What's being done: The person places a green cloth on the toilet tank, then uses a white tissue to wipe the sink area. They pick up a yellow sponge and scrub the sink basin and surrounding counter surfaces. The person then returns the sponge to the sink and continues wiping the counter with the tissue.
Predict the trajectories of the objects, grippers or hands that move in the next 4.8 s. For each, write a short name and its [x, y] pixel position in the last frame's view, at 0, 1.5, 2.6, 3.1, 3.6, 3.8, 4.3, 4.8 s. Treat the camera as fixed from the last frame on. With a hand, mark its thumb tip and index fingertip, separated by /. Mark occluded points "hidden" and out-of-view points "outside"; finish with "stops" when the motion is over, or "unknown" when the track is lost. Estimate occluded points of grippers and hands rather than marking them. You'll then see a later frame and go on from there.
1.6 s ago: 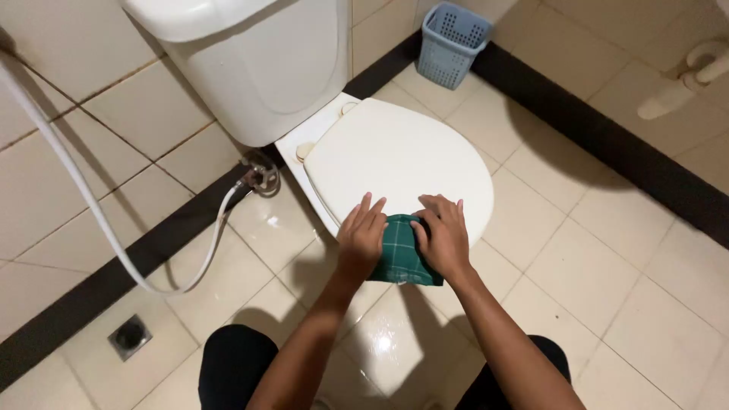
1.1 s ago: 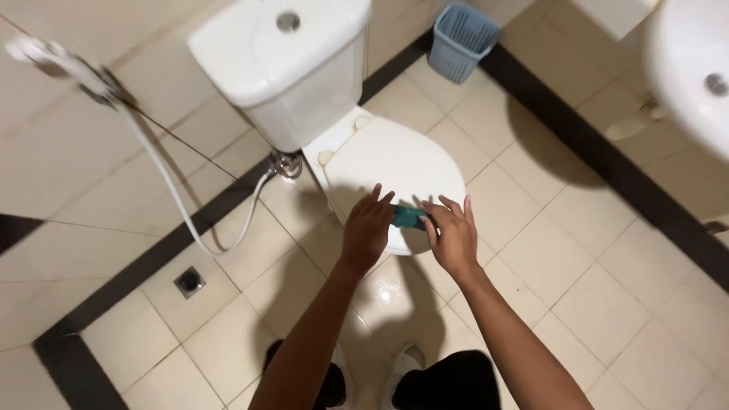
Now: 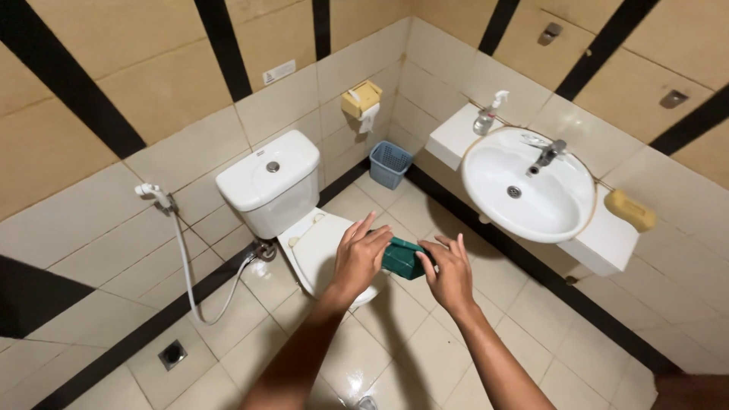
green checked cloth: [402, 259] [577, 223] [469, 128] [397, 137] [355, 142] [348, 138] [336, 140] [325, 137]
left hand: [384, 244]/[390, 236] [547, 217]/[554, 212] [442, 137]/[446, 129] [377, 152]/[374, 145] [335, 158]/[331, 150] [330, 159]/[325, 149] [318, 159]/[312, 152] [336, 164]/[320, 152]
right hand: [419, 255]/[421, 243] [588, 241]/[593, 233] [480, 137]/[477, 128] [404, 138]/[399, 130] [360, 140]/[354, 134] [354, 135]/[350, 127] [343, 139]/[338, 134] [333, 138]/[327, 136]

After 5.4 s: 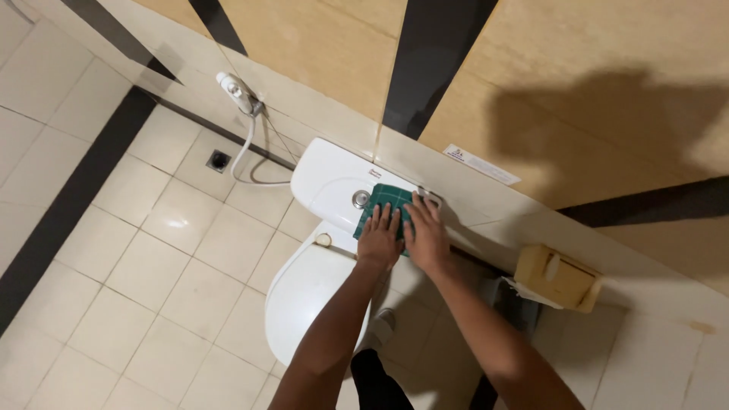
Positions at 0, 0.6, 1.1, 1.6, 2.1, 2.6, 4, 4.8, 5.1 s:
green checked cloth: [386, 208] [399, 202] [401, 202] [401, 203] [399, 196] stops
left hand: [403, 241]/[396, 208] [398, 234]/[395, 203] [402, 235]/[398, 204] [388, 234]/[381, 197] [389, 253]/[392, 212] [422, 313]/[437, 269] outside outside outside
right hand: [408, 223]/[407, 205] [401, 231]/[407, 206] [404, 235]/[409, 205] [415, 225]/[419, 201] [436, 265]/[451, 232] [462, 339]/[499, 319] outside outside outside

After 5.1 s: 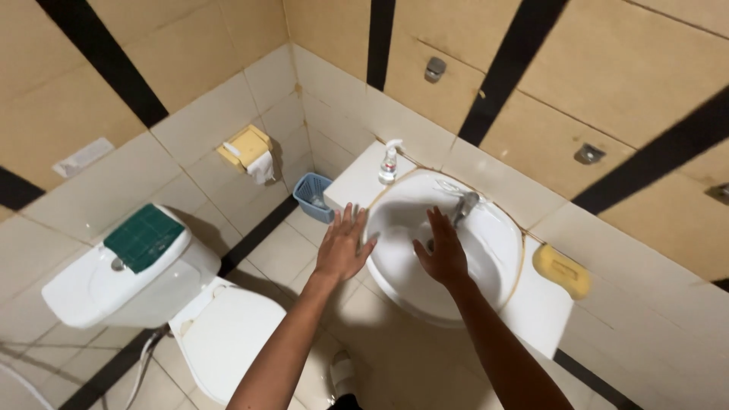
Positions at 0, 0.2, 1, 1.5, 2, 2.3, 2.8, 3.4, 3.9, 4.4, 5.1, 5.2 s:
clear spray bottle with white nozzle: [390, 165] [390, 165] [390, 165] [401, 165] [397, 168] [391, 170] [383, 187] [394, 196] [399, 195] [396, 194] [380, 217] [377, 220]
left hand: [375, 240]/[362, 207] [367, 220]/[357, 188] [393, 174]/[380, 150] [400, 163]/[387, 146] [393, 160]/[386, 152] [392, 162]/[385, 156] [385, 175]/[373, 165] [390, 184]/[380, 176] [395, 181]/[388, 174] [397, 183]/[384, 170] [378, 210]/[363, 200] [373, 214]/[358, 203]
right hand: [415, 244]/[430, 210] [407, 224]/[423, 192] [401, 181]/[415, 151] [398, 176]/[408, 149] [392, 179]/[400, 145] [382, 181]/[396, 151] [382, 198]/[383, 172] [390, 200]/[394, 189] [396, 200]/[399, 188] [391, 203]/[395, 181] [380, 226]/[376, 210] [376, 229]/[371, 207]

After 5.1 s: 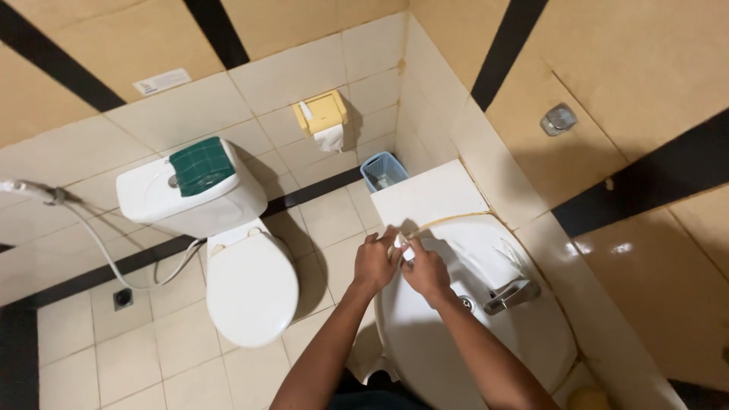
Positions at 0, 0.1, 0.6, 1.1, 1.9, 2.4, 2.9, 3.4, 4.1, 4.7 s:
clear spray bottle with white nozzle: [408, 253] [403, 254] [396, 256] [410, 257] [437, 246] [430, 252] [421, 255] [416, 257] [405, 265] [394, 269]
left hand: [405, 249]/[396, 229] [398, 251]/[389, 230] [390, 253]/[383, 233] [403, 244]/[401, 219] [432, 230]/[429, 213] [423, 231]/[418, 215] [413, 234]/[408, 219] [405, 237]/[400, 221] [390, 247]/[383, 233] [375, 252]/[369, 239]
right hand: [403, 263]/[407, 243] [398, 265]/[404, 237] [393, 264]/[399, 241] [400, 267]/[410, 236] [427, 254]/[435, 231] [422, 256]/[425, 236] [412, 260]/[420, 228] [407, 262]/[416, 230] [395, 271]/[399, 241] [384, 274]/[387, 246]

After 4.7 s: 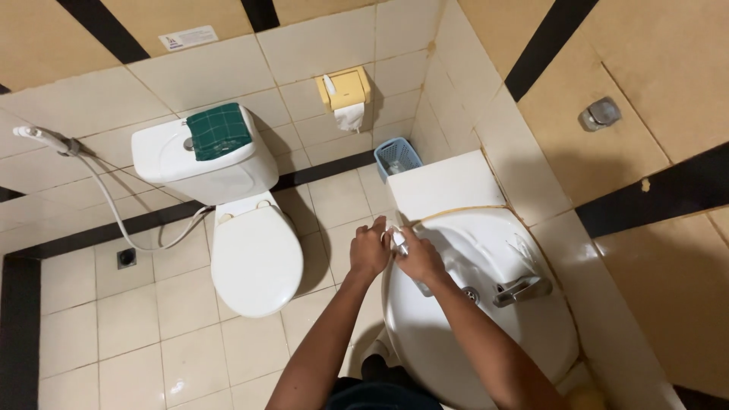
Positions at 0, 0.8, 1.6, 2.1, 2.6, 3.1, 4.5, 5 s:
clear spray bottle with white nozzle: [406, 251] [397, 274] [386, 396] outside outside outside outside outside
yellow sponge: [584, 409] [584, 409] [584, 409] [584, 409] [584, 409] [584, 409] [580, 404] [601, 403]
left hand: [389, 233]/[383, 218] [382, 263]/[377, 245] [368, 400]/[366, 372] outside outside outside outside outside/[611, 409]
right hand: [395, 255]/[401, 228] [391, 280]/[396, 257] [379, 401]/[394, 362] outside outside outside outside/[571, 399] outside/[612, 403]

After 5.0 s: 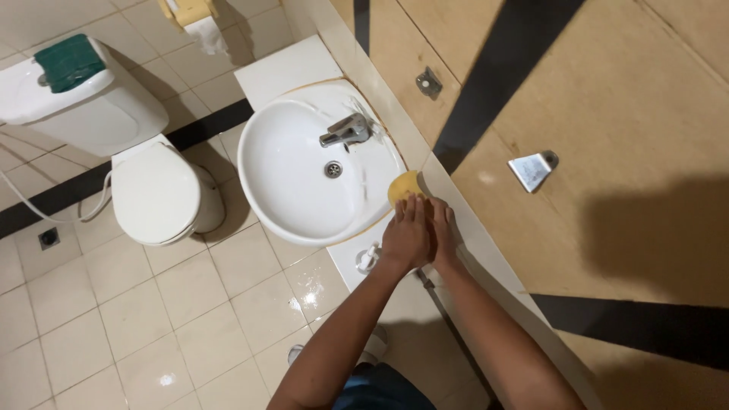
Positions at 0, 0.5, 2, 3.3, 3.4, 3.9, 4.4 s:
clear spray bottle with white nozzle: [368, 260] [368, 260] [368, 260] [400, 266] [404, 267] [408, 262] [410, 264]
yellow sponge: [410, 196] [386, 168] [375, 157] stops
left hand: [427, 237]/[416, 197] [379, 200]/[373, 171] [373, 202]/[371, 176] [398, 242]/[393, 232] [401, 236]/[394, 229] [401, 237]/[394, 232] [399, 245]/[393, 232]
right hand: [409, 220]/[425, 198] [388, 199]/[387, 169] [394, 214]/[398, 184] [388, 259]/[408, 230] [392, 267]/[410, 232] [394, 261]/[407, 241] [398, 267]/[408, 251]

